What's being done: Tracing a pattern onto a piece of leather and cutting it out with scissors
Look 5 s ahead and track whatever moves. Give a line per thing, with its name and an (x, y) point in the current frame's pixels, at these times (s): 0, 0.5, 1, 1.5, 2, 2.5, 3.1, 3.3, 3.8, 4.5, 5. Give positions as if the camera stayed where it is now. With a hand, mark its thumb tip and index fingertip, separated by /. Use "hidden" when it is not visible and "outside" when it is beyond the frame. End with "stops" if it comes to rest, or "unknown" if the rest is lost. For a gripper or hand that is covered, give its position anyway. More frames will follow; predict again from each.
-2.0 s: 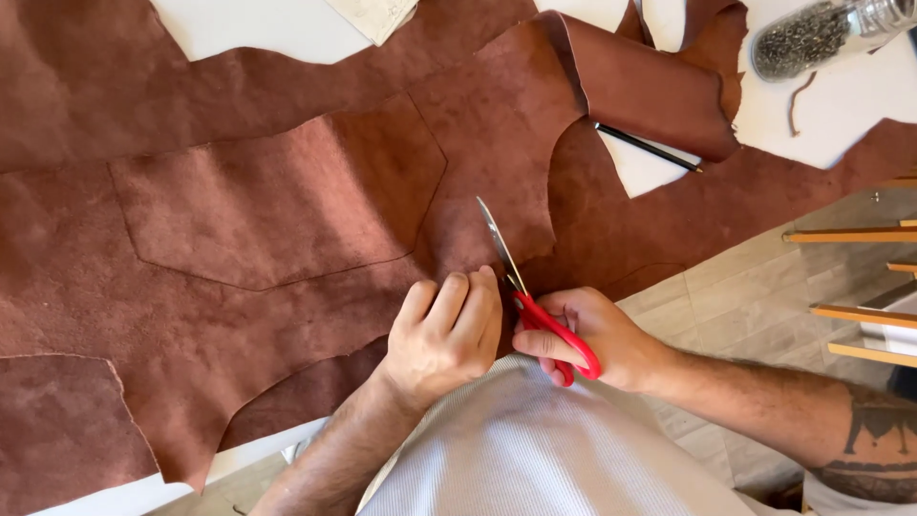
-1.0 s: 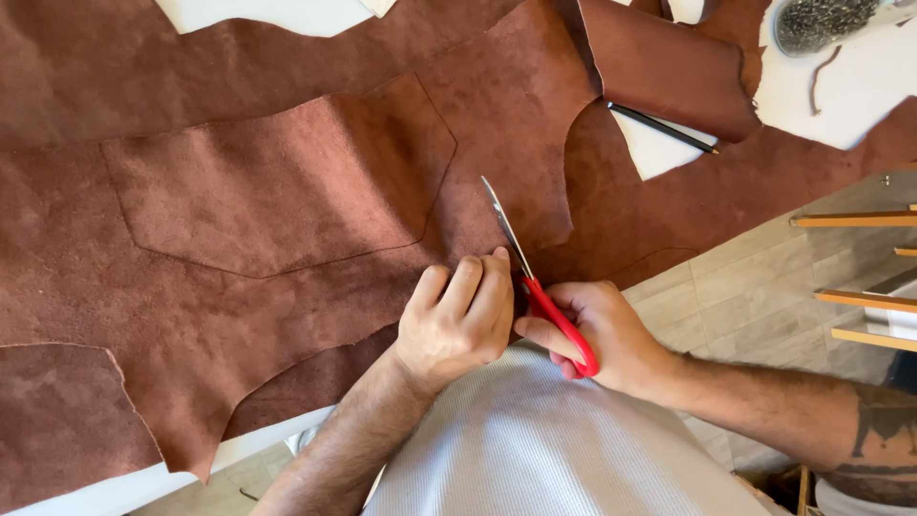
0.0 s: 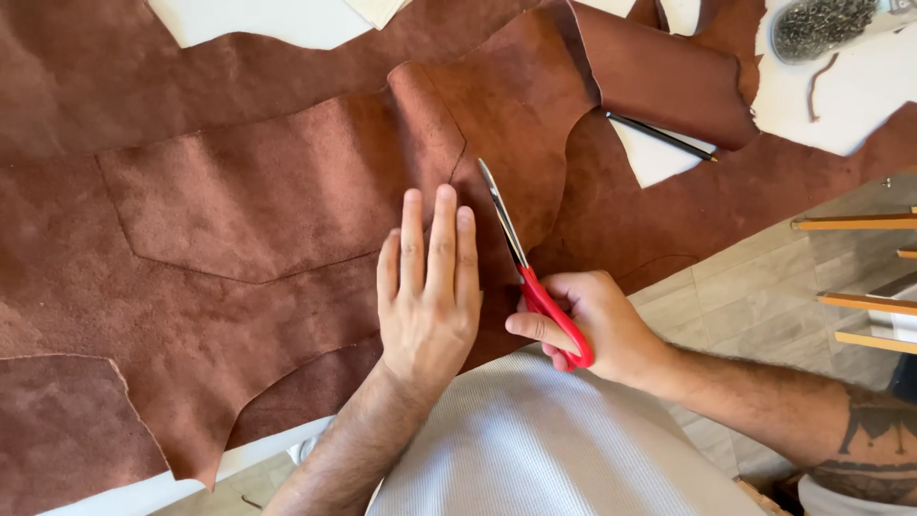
red-handled scissors: (529, 275) (521, 241) (517, 217) (519, 231) (521, 239) (513, 219) (514, 232) (511, 234) (504, 214) (501, 227) (503, 219)
brown leather piece with traced outline: (272, 218) (273, 212) (276, 206) (277, 193) (265, 187) (275, 192) (284, 190) (287, 190) (282, 193) (292, 191) (289, 192)
left hand: (467, 261)/(473, 223) (466, 264)/(480, 220) (470, 265)/(485, 222) (499, 269)/(482, 209) (450, 127)/outside (446, 142)/outside (447, 145)/outside (448, 144)/outside (452, 155)/outside (462, 155)/outside (452, 159)/outside
right hand: (507, 327)/(524, 330) (502, 290)/(529, 303) (499, 267)/(526, 276) (503, 277)/(540, 290) (502, 287)/(543, 291) (496, 271)/(544, 267) (496, 274)/(521, 264) (495, 277)/(521, 271) (484, 265)/(530, 262) (481, 265)/(522, 273) (485, 263)/(528, 272)

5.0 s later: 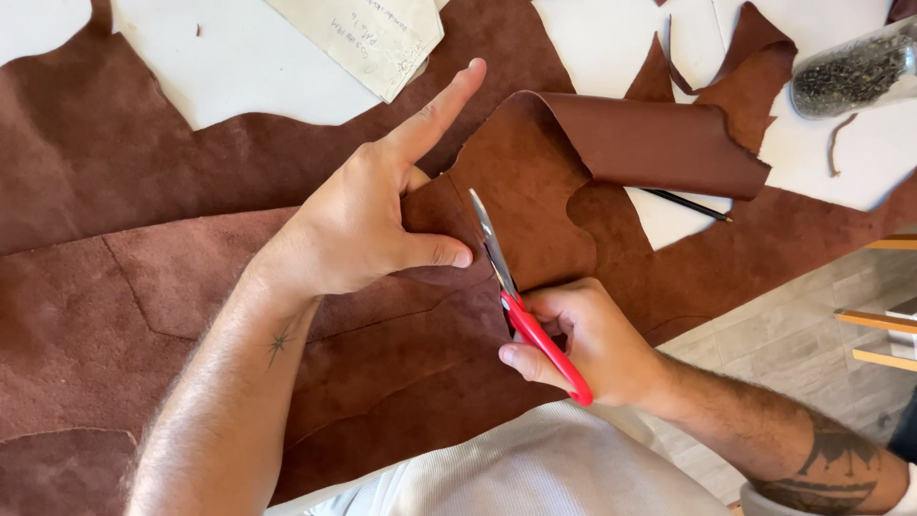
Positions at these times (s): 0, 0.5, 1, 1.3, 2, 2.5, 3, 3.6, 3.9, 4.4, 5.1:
red-handled scissors: (516, 305) (509, 291) (511, 300) (517, 296) (516, 277) (517, 288) (512, 277) (512, 272) (595, 268) (697, 306) (376, 175)
brown leather piece with traced outline: (308, 308) (316, 310) (318, 307) (310, 320) (314, 310) (314, 314) (312, 318) (307, 319) (227, 300) (221, 408) (224, 292)
left hand: (466, 263)/(475, 65) (475, 271)/(458, 50) (472, 272)/(459, 51) (454, 214)/(404, 3) (462, 216)/(426, 11) (462, 219)/(426, 10) (469, 229)/(416, 3) (469, 234)/outside (438, 182)/outside (259, 305)/(137, 243) outside
right hand: (498, 352)/(541, 359) (485, 340)/(545, 339) (488, 344)/(539, 346) (494, 343)/(541, 344) (490, 326)/(549, 323) (490, 334)/(539, 331) (486, 321)/(537, 322) (487, 317)/(523, 314) (561, 328)/(557, 291) (643, 343)/(648, 286) (405, 194)/(368, 156)

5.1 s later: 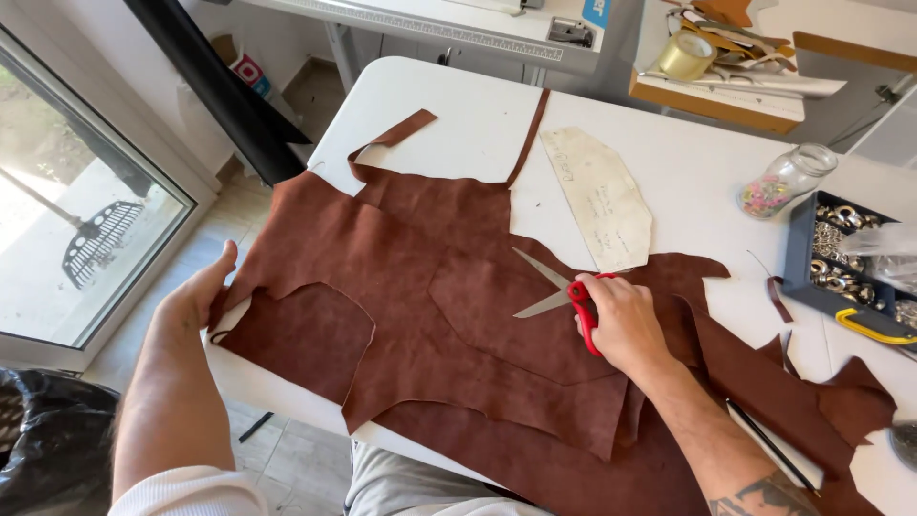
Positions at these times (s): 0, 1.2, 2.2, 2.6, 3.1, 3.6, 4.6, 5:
red-handled scissors: (573, 292) (609, 402) outside outside outside outside outside outside
brown leather piece with traced outline: (430, 308) (509, 262) (535, 341) (535, 365) (528, 391) (527, 398) stops
left hand: (237, 240)/(258, 296) (536, 34)/(542, 43) (524, 507)/outside (537, 508)/outside (538, 513)/outside outside (536, 515)/outside outside
right hand: (581, 311)/(576, 281) (582, 432)/(601, 420) outside outside outside outside outside outside

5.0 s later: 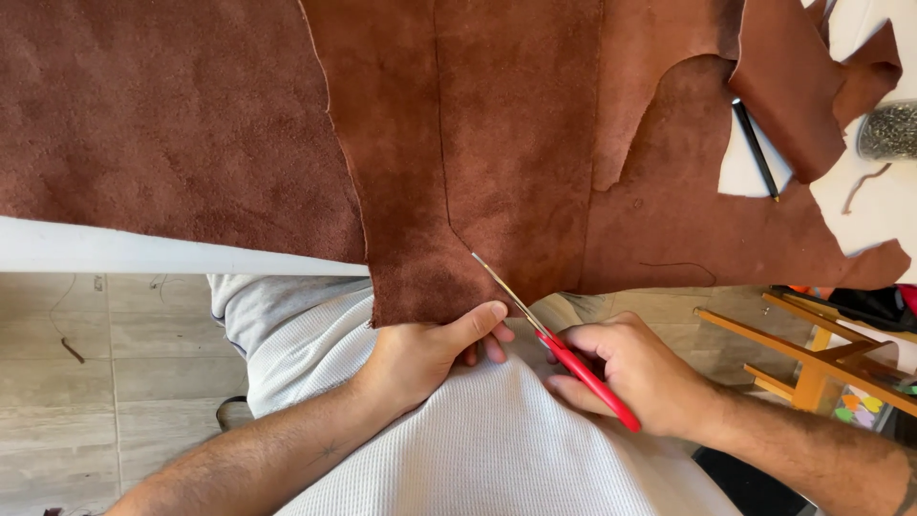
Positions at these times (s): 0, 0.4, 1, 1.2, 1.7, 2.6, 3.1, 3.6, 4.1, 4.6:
red-handled scissors: (552, 343) (554, 348) (536, 328) (536, 330) (536, 327) (514, 302) (506, 298) (502, 296) (499, 292) (495, 284)
brown leather piece with traced outline: (466, 143) (461, 136) (458, 133) (457, 135) (458, 130) (457, 128) (453, 126) (452, 124) (458, 102) (454, 113)
left hand: (500, 303)/(507, 339) (480, 296)/(487, 325) (476, 298)/(478, 331) (474, 298)/(475, 323) (476, 299)/(477, 326) (478, 304)/(476, 336) (476, 306)/(476, 333) (473, 307)/(473, 337) (416, 268)/(437, 264) (426, 316)/(446, 295)
right hand: (544, 383)/(577, 381) (546, 386)/(574, 387) (521, 376)/(576, 367) (520, 375)/(568, 370) (522, 377)/(565, 369) (507, 357)/(532, 356) (495, 351)/(544, 347) (489, 340)/(538, 347) (495, 345)/(501, 341) (500, 335)/(497, 328)

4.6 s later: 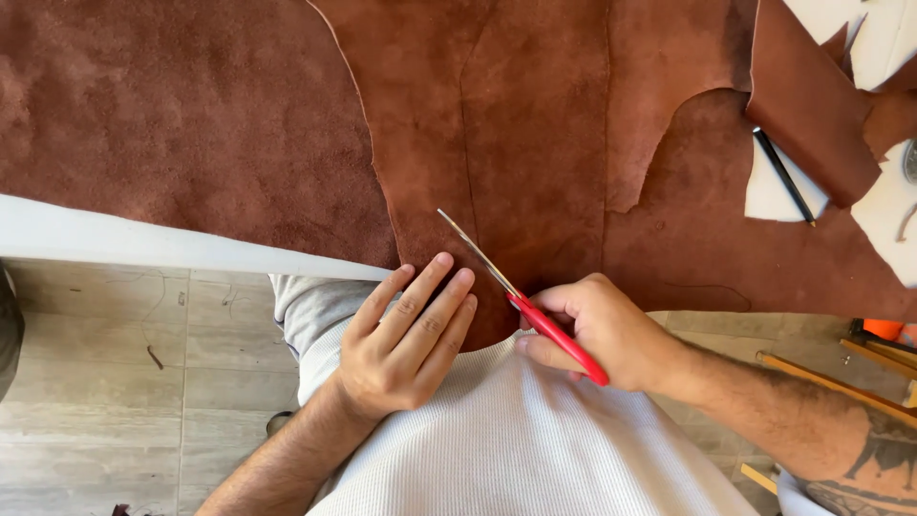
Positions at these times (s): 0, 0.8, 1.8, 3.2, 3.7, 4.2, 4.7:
red-handled scissors: (521, 304) (538, 319) (531, 328) (520, 298) (518, 288) (514, 277) (512, 267)
brown leather piece with traced outline: (483, 155) (493, 108) (497, 54) (492, 59) (492, 64) (485, 67) (485, 74)
left hand: (455, 320)/(474, 306) (480, 338)/(504, 314) (471, 343)/(500, 313) (460, 356)/(491, 325) (469, 361)/(485, 334) (474, 368)/(482, 340) (460, 373)/(481, 351)
right hand: (525, 350)/(523, 345) (519, 365)/(542, 371) (505, 367)/(525, 383) (510, 348)/(524, 370) (522, 342)/(517, 349) (509, 328)/(505, 339) (499, 305)/(502, 326)

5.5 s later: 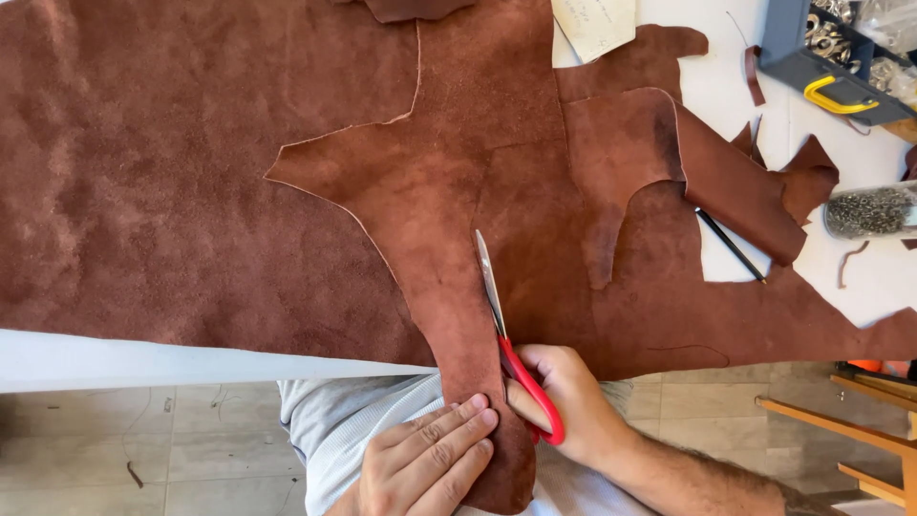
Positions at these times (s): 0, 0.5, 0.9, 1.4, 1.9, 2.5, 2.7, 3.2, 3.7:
red-handled scissors: (504, 341) (499, 330) (498, 334) (495, 321) (495, 328) (491, 316) (490, 317) (491, 325) (489, 313)
left hand: (470, 468)/(485, 443) (466, 472)/(479, 456) (467, 470)/(478, 459) (468, 468)/(475, 463) (464, 469)/(473, 462) (461, 472)/(467, 473) stops
right hand: (493, 380)/(515, 401) (491, 369)/(504, 387) (487, 372)/(500, 389) (485, 364)/(500, 378) (482, 368)/(504, 385) (478, 357)/(499, 376) (480, 362)/(496, 375) (480, 366)/(502, 387) (476, 354)/(498, 374)

